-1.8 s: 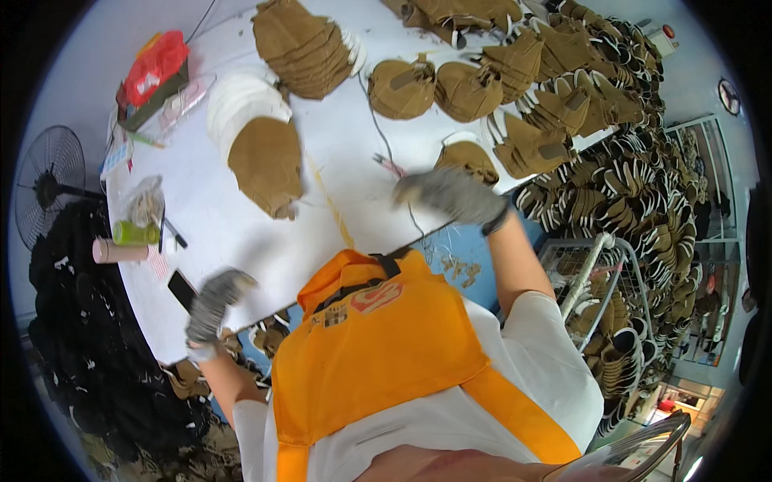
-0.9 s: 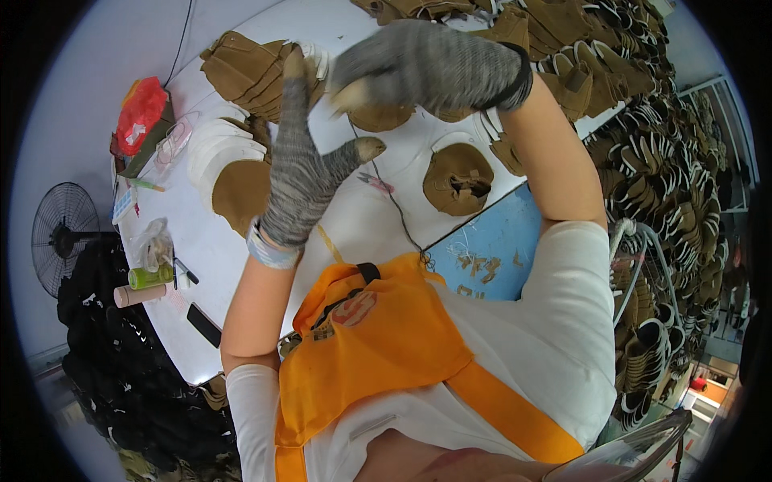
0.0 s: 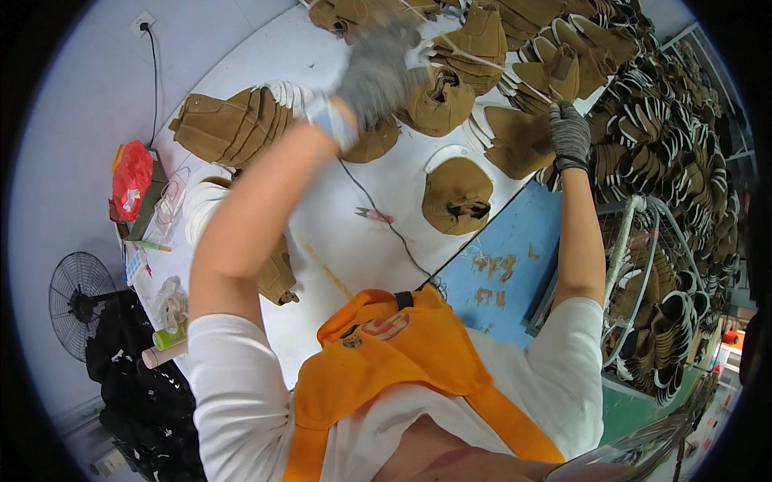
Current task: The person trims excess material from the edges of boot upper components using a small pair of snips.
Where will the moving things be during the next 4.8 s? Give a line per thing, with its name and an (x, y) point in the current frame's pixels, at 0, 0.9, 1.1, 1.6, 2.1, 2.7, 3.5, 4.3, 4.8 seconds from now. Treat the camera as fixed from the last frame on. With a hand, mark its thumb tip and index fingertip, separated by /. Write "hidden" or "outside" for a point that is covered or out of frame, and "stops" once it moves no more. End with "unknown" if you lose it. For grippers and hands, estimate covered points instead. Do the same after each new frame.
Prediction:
long white strip: (485, 61) hidden hidden (523, 156) stops
left hand: (423, 67)/(413, 32) (422, 340)/(415, 305) (386, 305)/(380, 291) (372, 272)/(353, 233) (375, 302)/(359, 271) (343, 303)/(319, 274) (435, 294)/(423, 243) (434, 324)/(363, 271) (425, 323)/(339, 266)
right hand: (553, 106)/(557, 103) outside outside (385, 21)/(369, 35) (364, 49)/(355, 58) unknown

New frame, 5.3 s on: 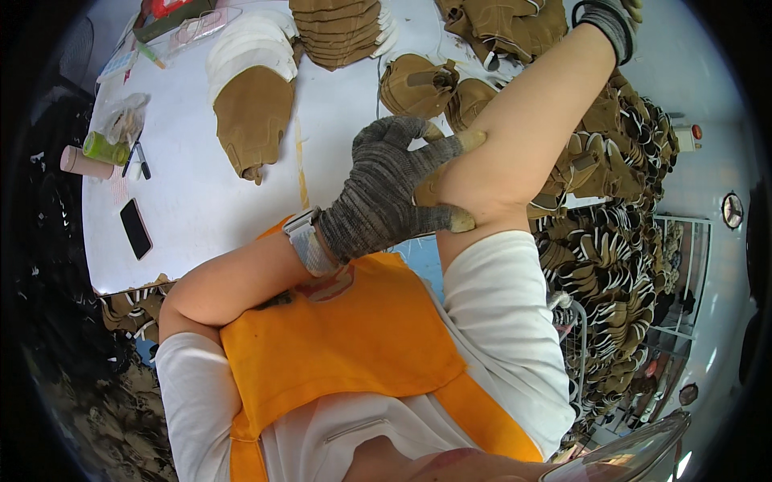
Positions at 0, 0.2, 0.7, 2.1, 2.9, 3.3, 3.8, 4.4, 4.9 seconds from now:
left hand: (465, 229)/(471, 138) (448, 220)/(453, 155) (466, 189)/(472, 113) (299, 153)/(286, 118) (268, 106)/(255, 80) (241, 322)/(244, 323) (250, 316)/(248, 324) (274, 305)/(262, 312) (260, 304)/(254, 318)

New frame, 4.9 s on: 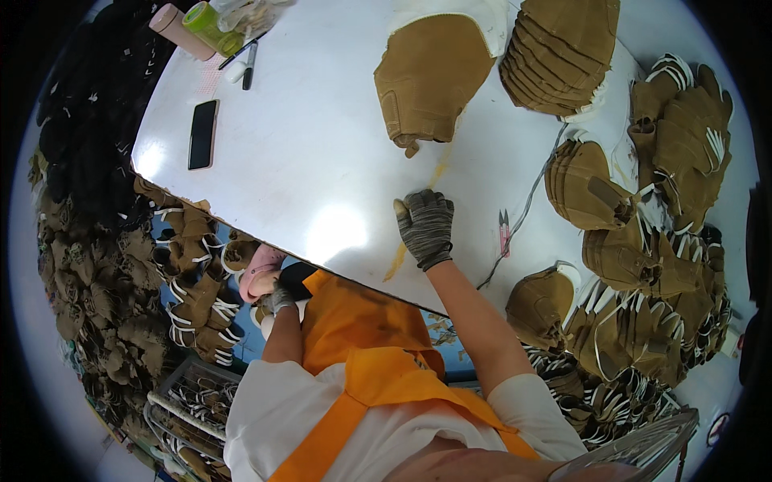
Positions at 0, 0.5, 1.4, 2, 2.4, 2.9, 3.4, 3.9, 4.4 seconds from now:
left hand: (293, 274)/(280, 281) (314, 262)/(298, 266) (315, 272)/(298, 275) (319, 270)/(300, 272) (331, 269)/(312, 271) (291, 265)/(288, 266) (346, 259)/(337, 253) (297, 282)/(290, 284) (303, 281)/(302, 282)

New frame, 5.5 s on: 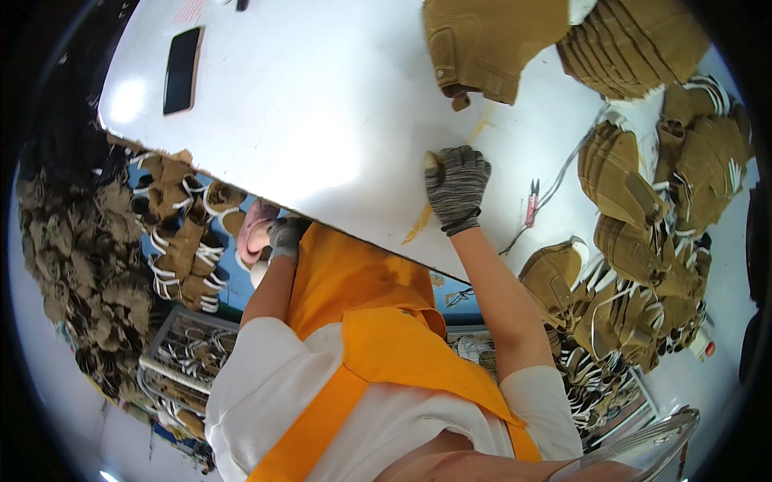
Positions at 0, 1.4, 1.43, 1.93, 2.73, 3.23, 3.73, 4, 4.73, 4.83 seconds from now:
brown boot upper with white toe lining: (492, 39) (492, 39) (492, 39) outside outside outside hidden outside (447, 64) (439, 74)
left hand: (290, 217)/(285, 219) (210, 32)/(280, 14) (212, 31)/(283, 12) (263, 50)/(299, 39) outside unknown
right hand: (433, 159)/(443, 159) (491, 105)/(520, 99) (490, 102)/(521, 95) (520, 21)/(546, 15) (641, 82)/(609, 34) (660, 251)/(685, 106) unknown

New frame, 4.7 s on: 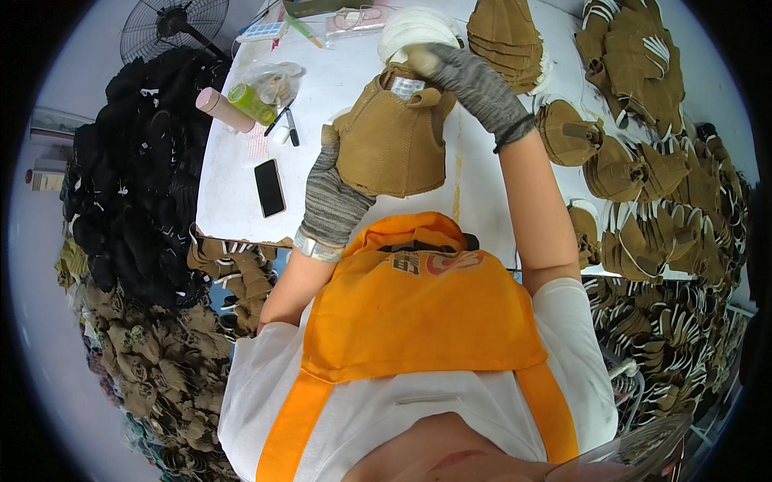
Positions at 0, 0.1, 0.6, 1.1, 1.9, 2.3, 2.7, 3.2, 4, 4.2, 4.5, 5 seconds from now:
brown boot upper with white toe lining: (391, 136) (391, 139) (319, 112) (327, 111) (323, 114) (330, 110) (361, 105) (367, 124) (379, 197) (375, 196) (383, 197) (398, 200)
small pink snips: (521, 192) (521, 192) (521, 192) (521, 192) (521, 192) (521, 192) (521, 192) (521, 192) (521, 192) (513, 185) (511, 179) (475, 152)
left hand: (320, 136)/(361, 118) (318, 135)/(360, 117) (272, 137)/(307, 104) (285, 137)/(320, 111) (296, 140)/(323, 113) (289, 140)/(317, 109) (298, 134)/(327, 107) (301, 135)/(338, 115) (336, 197)/(353, 198) (335, 189)/(320, 179) (368, 181)/(358, 165) (363, 165)/(358, 152)
right hand: (419, 59)/(413, 56) (400, 63)/(400, 64) (398, 86)/(396, 72) (366, 143)/(375, 129) (368, 134)/(377, 123) (393, 110)/(404, 99) (422, 81)/(431, 73) (385, 104)/(390, 81) (526, 181)/(529, 178) (519, 186)/(518, 185) (515, 185)/(514, 180) (483, 139)/(472, 135)

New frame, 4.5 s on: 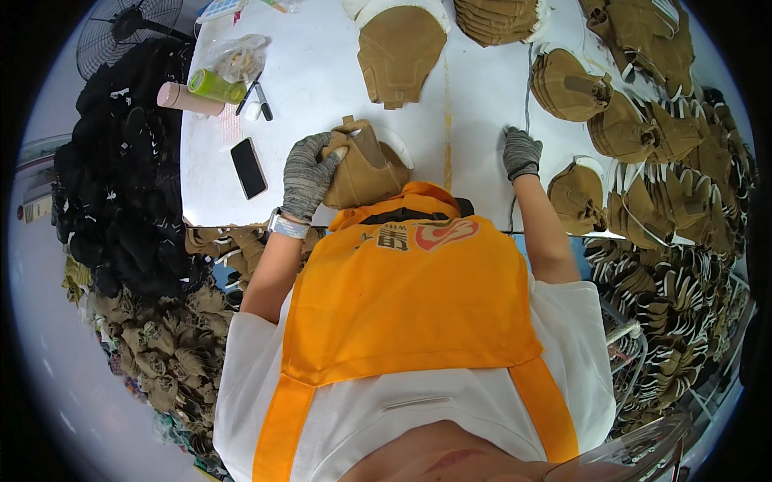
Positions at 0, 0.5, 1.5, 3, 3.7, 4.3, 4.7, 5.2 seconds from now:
brown boot upper with white toe lining: (364, 166) (378, 173) (383, 193) (378, 189) (379, 187) (385, 177) (345, 151) (326, 140)
small pink snips: (508, 134) (472, 115) (389, 148) (368, 154) (374, 154) (376, 126) (414, 150) (388, 148)
left hand: (344, 154)/(331, 138) (329, 145)/(324, 129) (356, 157)/(354, 148) (346, 158)/(362, 144) (347, 157)/(361, 143) (337, 152)/(356, 140) (279, 146)/(295, 126) (265, 168)/(265, 146)
right hand: (512, 139)/(511, 133) (471, 97)/(458, 93) (371, 146)/(370, 134) (394, 158)/(390, 141) (394, 152)/(390, 137) (396, 99)/(396, 87) (422, 131)/(425, 144) (385, 150)/(392, 151)

